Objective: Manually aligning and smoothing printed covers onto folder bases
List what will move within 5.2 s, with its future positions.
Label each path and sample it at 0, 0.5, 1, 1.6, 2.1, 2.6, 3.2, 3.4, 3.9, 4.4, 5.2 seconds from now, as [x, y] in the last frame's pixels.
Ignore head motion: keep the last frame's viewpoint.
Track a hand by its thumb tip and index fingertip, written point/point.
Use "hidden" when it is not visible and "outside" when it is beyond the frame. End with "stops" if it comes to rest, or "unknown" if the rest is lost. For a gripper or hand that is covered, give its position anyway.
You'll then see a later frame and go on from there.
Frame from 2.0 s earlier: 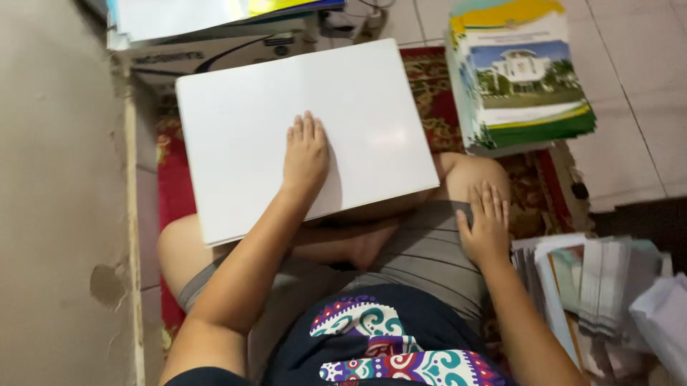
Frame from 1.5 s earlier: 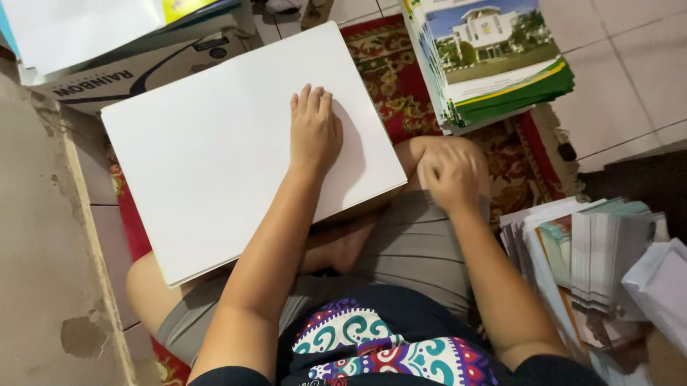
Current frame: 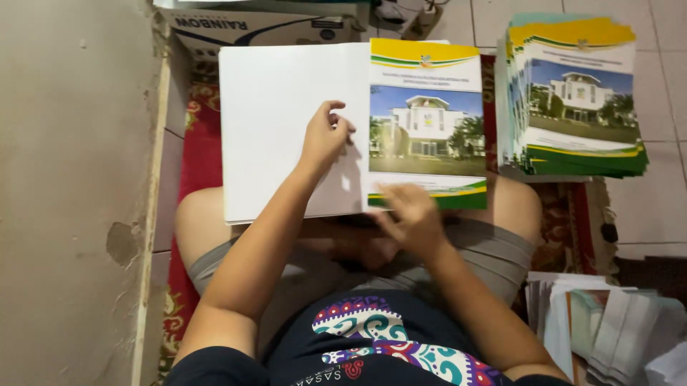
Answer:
printed cover sheet with building photo: [426, 124] [422, 120] [406, 124] stops
left hand: [344, 123]/[345, 108] [329, 129]/[332, 115] [348, 137]/[344, 108] [348, 138]/[348, 111] [349, 138]/[348, 111] [356, 119]/[355, 91] [407, 223]/[408, 186] [391, 167]/[394, 135] [365, 127]/[356, 99] [361, 134]/[357, 102] [361, 134]/[355, 101]
right hand: [372, 209]/[376, 186] [487, 151]/[483, 135] [473, 157]/[469, 138] [370, 179]/[371, 149] [426, 151]/[452, 126] [409, 158]/[423, 125] [407, 158]/[418, 127] [407, 158]/[419, 126] [408, 156]/[421, 126] [364, 125]/[356, 93] [489, 46]/[512, 29]

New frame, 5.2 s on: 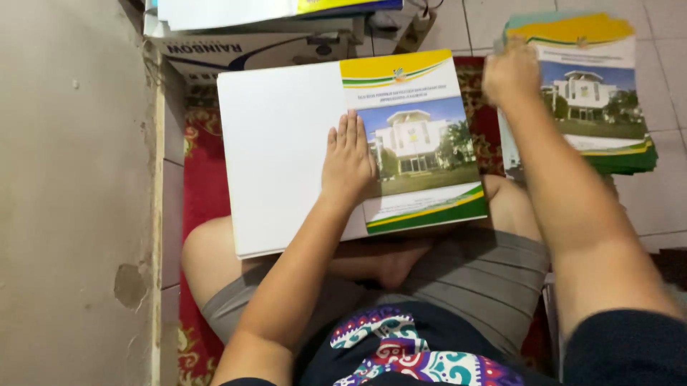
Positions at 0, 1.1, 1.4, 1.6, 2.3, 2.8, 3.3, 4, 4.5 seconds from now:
left hand: [369, 152]/[359, 119] [388, 131]/[375, 101] [382, 132]/[371, 102] [381, 132]/[370, 102] [383, 133]/[376, 103] [381, 135]/[373, 105] [383, 135]/[362, 101] [390, 140]/[375, 109] [380, 293]/[379, 277]
right hand: [493, 54]/[514, 35] [433, 148]/[446, 118] [412, 174]/[414, 142] [408, 159]/[413, 129] [440, 176]/[467, 146] [399, 73]/[403, 46] [344, 69]/[342, 49] [417, 152]/[423, 119] [419, 151]/[423, 120]

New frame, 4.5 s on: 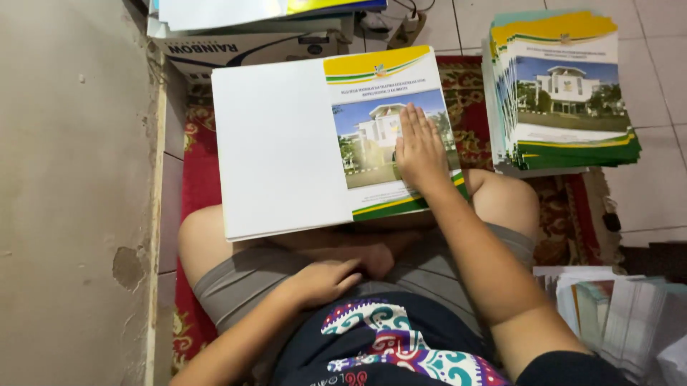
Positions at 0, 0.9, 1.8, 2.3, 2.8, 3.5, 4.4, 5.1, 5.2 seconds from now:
left hand: [360, 277]/[362, 264] [340, 117]/[335, 93] [359, 75]/[349, 66] [341, 59]/[331, 27] [356, 121]/[345, 93] [356, 121]/[345, 94] [358, 123]/[344, 94] [374, 120]/[346, 93] [374, 120]/[346, 94]
right hand: [398, 141]/[401, 112] [401, 140]/[409, 108] [402, 143]/[409, 113] [402, 139]/[410, 109] [388, 156]/[391, 130] [417, 164]/[437, 135] [408, 165]/[435, 137] stops

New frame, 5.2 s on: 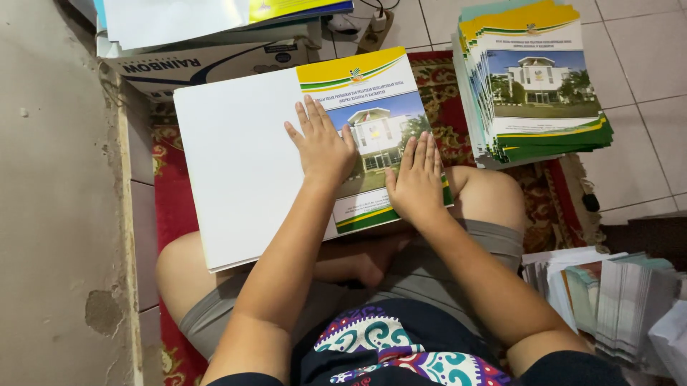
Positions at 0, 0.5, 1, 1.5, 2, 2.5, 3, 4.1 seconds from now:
right hand: [387, 171]/[412, 140] [385, 170]/[400, 139] [385, 173]/[398, 140] [374, 179]/[390, 145] [468, 146]/[487, 131] [406, 80]/[429, 58] [388, 46]/[412, 18] [398, 109]/[418, 85]

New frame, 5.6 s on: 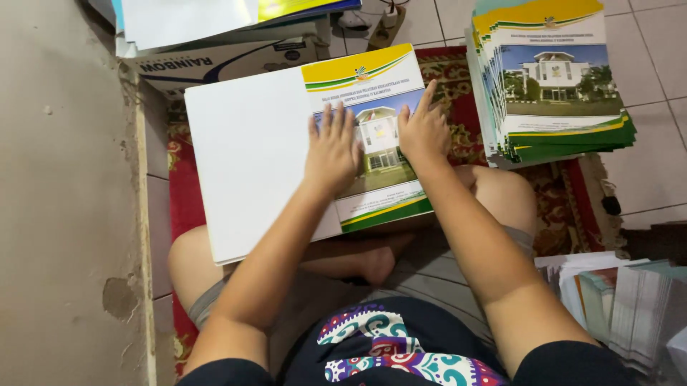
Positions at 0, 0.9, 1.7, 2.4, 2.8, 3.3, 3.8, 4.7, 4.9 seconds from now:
left hand: [361, 142]/[353, 113] [318, 122]/[315, 97] [319, 122]/[315, 94] [316, 119]/[315, 94] [317, 119]/[314, 93] [313, 119]/[309, 79] [317, 121]/[313, 93] stops
right hand: [404, 109]/[436, 81] [406, 109]/[430, 86] [399, 142]/[420, 120] [398, 140]/[418, 120] [397, 140]/[418, 119] stops

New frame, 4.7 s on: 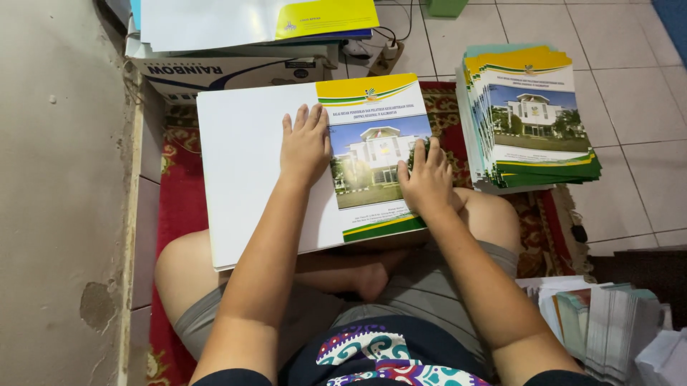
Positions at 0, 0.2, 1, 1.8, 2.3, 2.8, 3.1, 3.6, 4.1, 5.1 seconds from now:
left hand: [326, 135]/[325, 111] [327, 136]/[325, 112] [328, 136]/[326, 112] [364, 111]/[350, 85] [395, 195]/[406, 171] [352, 138]/[339, 111] [350, 136]/[337, 108] [352, 139]/[339, 111] [352, 139]/[339, 111] [378, 186]/[370, 156]
right hand: [400, 165]/[420, 142] [400, 165]/[420, 143] [399, 165]/[420, 142] [387, 169]/[392, 140] [387, 172]/[389, 143] [360, 146]/[355, 122] [405, 104]/[418, 82] [418, 194]/[432, 165] [365, 144]/[370, 117] [399, 131]/[428, 111]

